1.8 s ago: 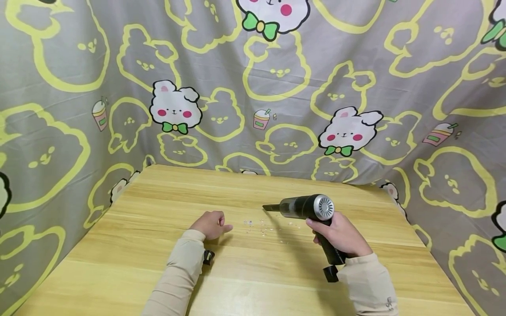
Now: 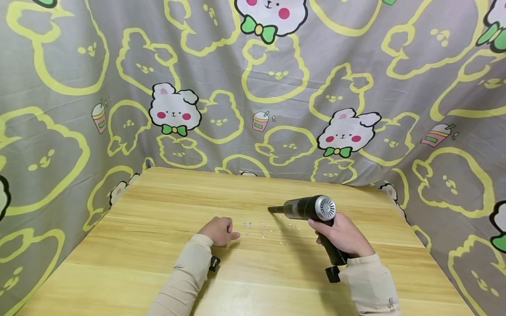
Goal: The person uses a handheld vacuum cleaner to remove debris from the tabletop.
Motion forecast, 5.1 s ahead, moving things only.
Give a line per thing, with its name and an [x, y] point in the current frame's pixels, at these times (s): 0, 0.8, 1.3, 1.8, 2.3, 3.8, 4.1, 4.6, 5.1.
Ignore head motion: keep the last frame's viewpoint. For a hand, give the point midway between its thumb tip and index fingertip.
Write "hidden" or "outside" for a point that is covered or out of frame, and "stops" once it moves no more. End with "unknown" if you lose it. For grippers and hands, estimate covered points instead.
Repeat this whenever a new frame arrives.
left hand: [234, 237] [224, 231] [215, 229] [210, 224] [210, 228] [241, 220] [240, 220] [241, 218] [237, 216]

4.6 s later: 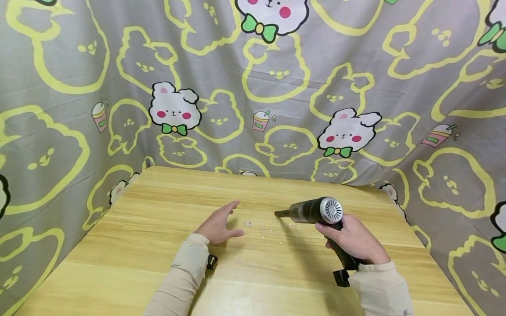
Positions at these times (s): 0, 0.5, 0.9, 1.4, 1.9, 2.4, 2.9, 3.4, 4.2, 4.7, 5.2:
black handheld vacuum cleaner: [316, 212] [315, 211] [316, 212] [320, 211] [321, 211] [325, 210] [331, 211] stops
left hand: [242, 218] [237, 216] [231, 217] [225, 217] [225, 217] [227, 219] [225, 222] [226, 229] [233, 232] [237, 235] [233, 231]
right hand: [319, 228] [319, 230] [319, 228] [322, 228] [323, 227] [329, 228] [335, 228] [338, 229] [341, 232] [341, 233] [337, 229]

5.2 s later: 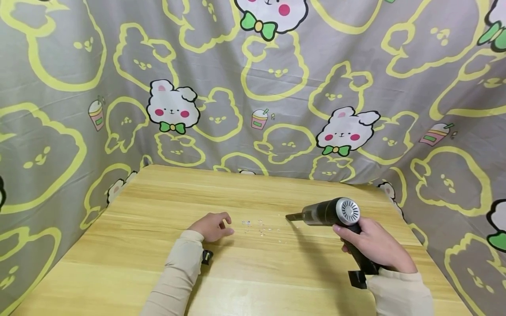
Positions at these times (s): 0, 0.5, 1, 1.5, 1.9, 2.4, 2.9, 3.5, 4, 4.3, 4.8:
black handheld vacuum cleaner: [331, 213] [330, 209] [327, 209] [325, 209] [325, 210] [322, 211] [314, 212] [311, 213] stops
right hand: [336, 228] [335, 227] [331, 227] [329, 227] [329, 227] [326, 227] [319, 230] [314, 229] stops

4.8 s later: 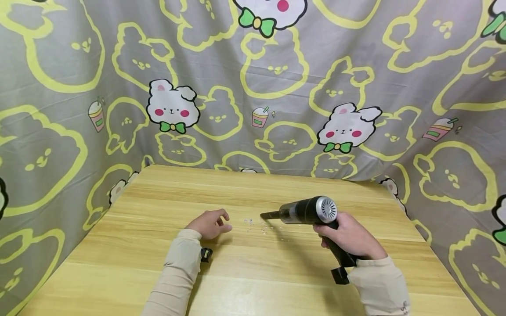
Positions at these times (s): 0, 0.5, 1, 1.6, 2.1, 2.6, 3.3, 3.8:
left hand: [230, 227] [233, 228] [231, 226] [227, 225] [224, 223] [221, 221] [218, 221] [223, 222]

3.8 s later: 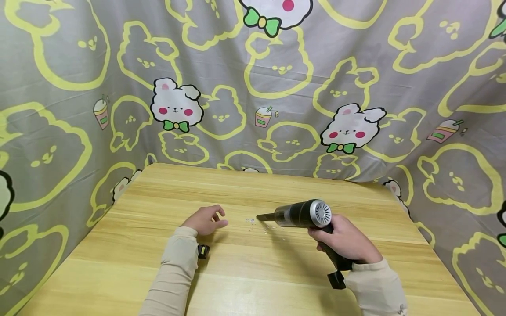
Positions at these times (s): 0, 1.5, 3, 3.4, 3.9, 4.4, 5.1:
black handheld vacuum cleaner: [304, 215] [299, 216] [297, 217] stops
right hand: [307, 231] [302, 230] [299, 232] stops

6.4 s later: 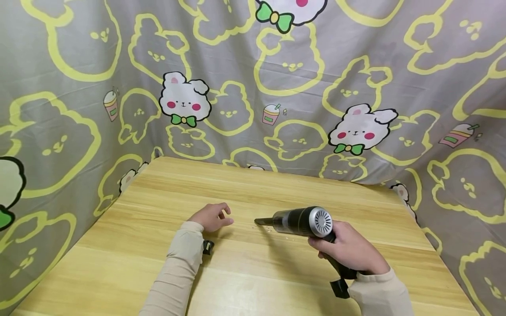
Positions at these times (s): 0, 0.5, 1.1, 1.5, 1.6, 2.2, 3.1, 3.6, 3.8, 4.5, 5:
black handheld vacuum cleaner: [304, 222] [301, 223] [299, 225] [299, 225] [299, 225] [301, 223] [313, 221] stops
right hand: [309, 240] [307, 240] [304, 242] [304, 243] [303, 243] [306, 241] [320, 240] stops

